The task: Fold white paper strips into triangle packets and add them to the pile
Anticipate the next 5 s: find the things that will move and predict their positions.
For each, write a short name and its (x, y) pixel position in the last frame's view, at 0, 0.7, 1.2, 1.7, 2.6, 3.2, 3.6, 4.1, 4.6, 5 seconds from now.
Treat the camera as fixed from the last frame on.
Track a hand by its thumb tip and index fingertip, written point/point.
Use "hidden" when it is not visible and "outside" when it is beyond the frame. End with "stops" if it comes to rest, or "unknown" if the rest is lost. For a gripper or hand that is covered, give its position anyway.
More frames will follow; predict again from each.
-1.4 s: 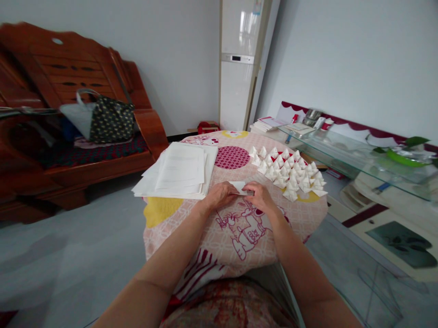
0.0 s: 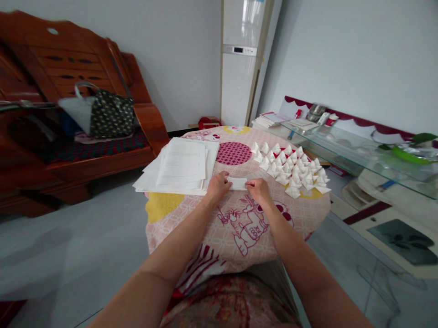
left hand: (228, 183)/(228, 174) (227, 182)/(227, 172) (228, 182)/(226, 171) (230, 181)/(237, 180) (237, 185)/(243, 185) (237, 186)/(243, 185) (237, 186)/(243, 185) (237, 186)/(243, 184) (235, 188)/(242, 182) (226, 189)/(239, 184)

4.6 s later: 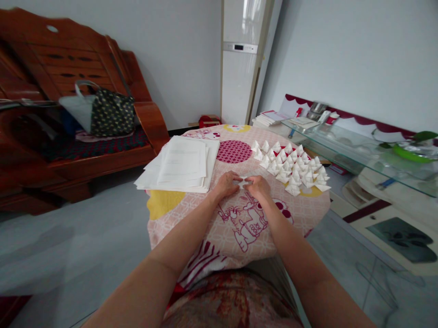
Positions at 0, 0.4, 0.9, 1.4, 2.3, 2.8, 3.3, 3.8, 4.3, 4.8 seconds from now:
left hand: (235, 186)/(242, 180) (226, 187)/(239, 182) (230, 184)/(238, 176) (235, 186)/(242, 170) (234, 184)/(239, 186) (229, 188)/(237, 192) (229, 189)/(237, 191) (228, 190)/(236, 193) (233, 190)/(235, 191) (233, 190)/(236, 191)
right hand: (244, 186)/(244, 181) (245, 186)/(244, 181) (248, 184)/(246, 182) (245, 184)/(243, 183) (256, 178)/(256, 178) (255, 185)/(249, 178) (246, 191)/(242, 190) (244, 194)/(240, 194) stops

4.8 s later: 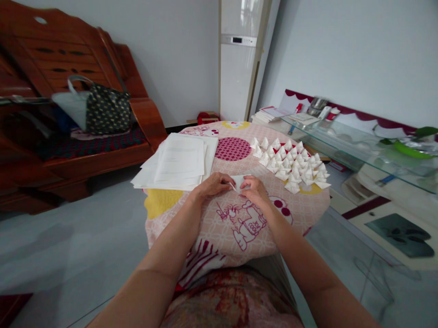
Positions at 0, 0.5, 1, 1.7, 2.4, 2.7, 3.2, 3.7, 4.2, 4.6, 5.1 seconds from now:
left hand: (232, 188)/(235, 189) (234, 181)/(233, 183) (233, 180)/(233, 182) (233, 181)/(232, 182) (233, 181)/(233, 180) (232, 185)/(234, 177) (222, 183)/(232, 178) (232, 184)/(237, 185) stops
right hand: (243, 193)/(239, 190) (242, 193)/(237, 184) (242, 193)/(238, 184) (242, 192)/(238, 182) (243, 192)/(237, 186) (243, 192)/(236, 186) (242, 192)/(237, 186) (243, 192)/(237, 188) (242, 192)/(231, 191) (244, 193)/(239, 197) (252, 186)/(243, 179)

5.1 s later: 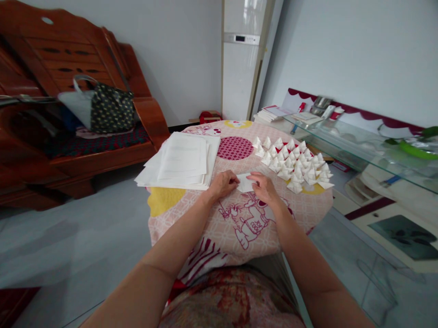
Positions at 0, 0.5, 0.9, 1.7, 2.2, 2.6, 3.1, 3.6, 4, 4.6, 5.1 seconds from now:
left hand: (235, 185)/(239, 184) (239, 188)/(239, 184) (238, 190)/(239, 189) (236, 197)/(242, 198) stops
right hand: (255, 186)/(245, 178) (257, 189)/(246, 186) (251, 185)/(247, 186) (242, 182)/(240, 184) (242, 182)/(241, 185) (242, 182)/(241, 186) (243, 182)/(239, 181) (243, 181)/(239, 179) (243, 181)/(239, 178) (248, 178)/(246, 176) (247, 187)/(244, 181)

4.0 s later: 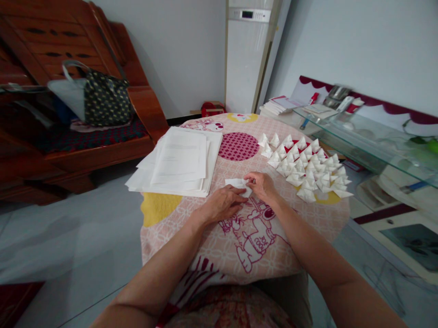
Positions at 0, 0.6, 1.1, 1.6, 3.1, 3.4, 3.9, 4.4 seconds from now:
white folded paper: (239, 186) (241, 185) (241, 185) (243, 186) (245, 185) (245, 178) stops
left hand: (239, 206)/(248, 203) (240, 207)/(247, 202) (240, 206)/(247, 204) (240, 208)/(246, 206) (246, 205)/(246, 207) (244, 192)/(243, 194) (246, 193)/(246, 190) (245, 193)/(246, 190)
right hand: (247, 184)/(242, 180) (253, 181)/(251, 179) (251, 191)/(248, 184) (258, 181)/(256, 178) (255, 181)/(253, 179) (254, 175)/(253, 173) (263, 177)/(259, 177) (260, 176)/(255, 176)

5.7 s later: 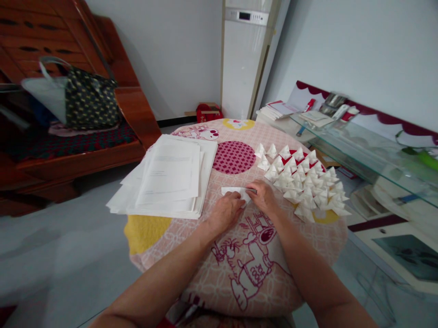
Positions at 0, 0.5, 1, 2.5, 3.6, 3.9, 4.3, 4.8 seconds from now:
left hand: (240, 209)/(244, 207) (237, 208)/(240, 205) (234, 205)/(238, 198) (233, 204)/(239, 203) (234, 203)/(238, 203) (228, 191)/(230, 189) (233, 191)/(232, 189) (219, 190)/(228, 186)
right hand: (247, 191)/(244, 192) (247, 195)/(244, 200) (246, 197)/(243, 204) (247, 193)/(245, 195) (243, 194)/(243, 196) (239, 196)/(242, 196) stops

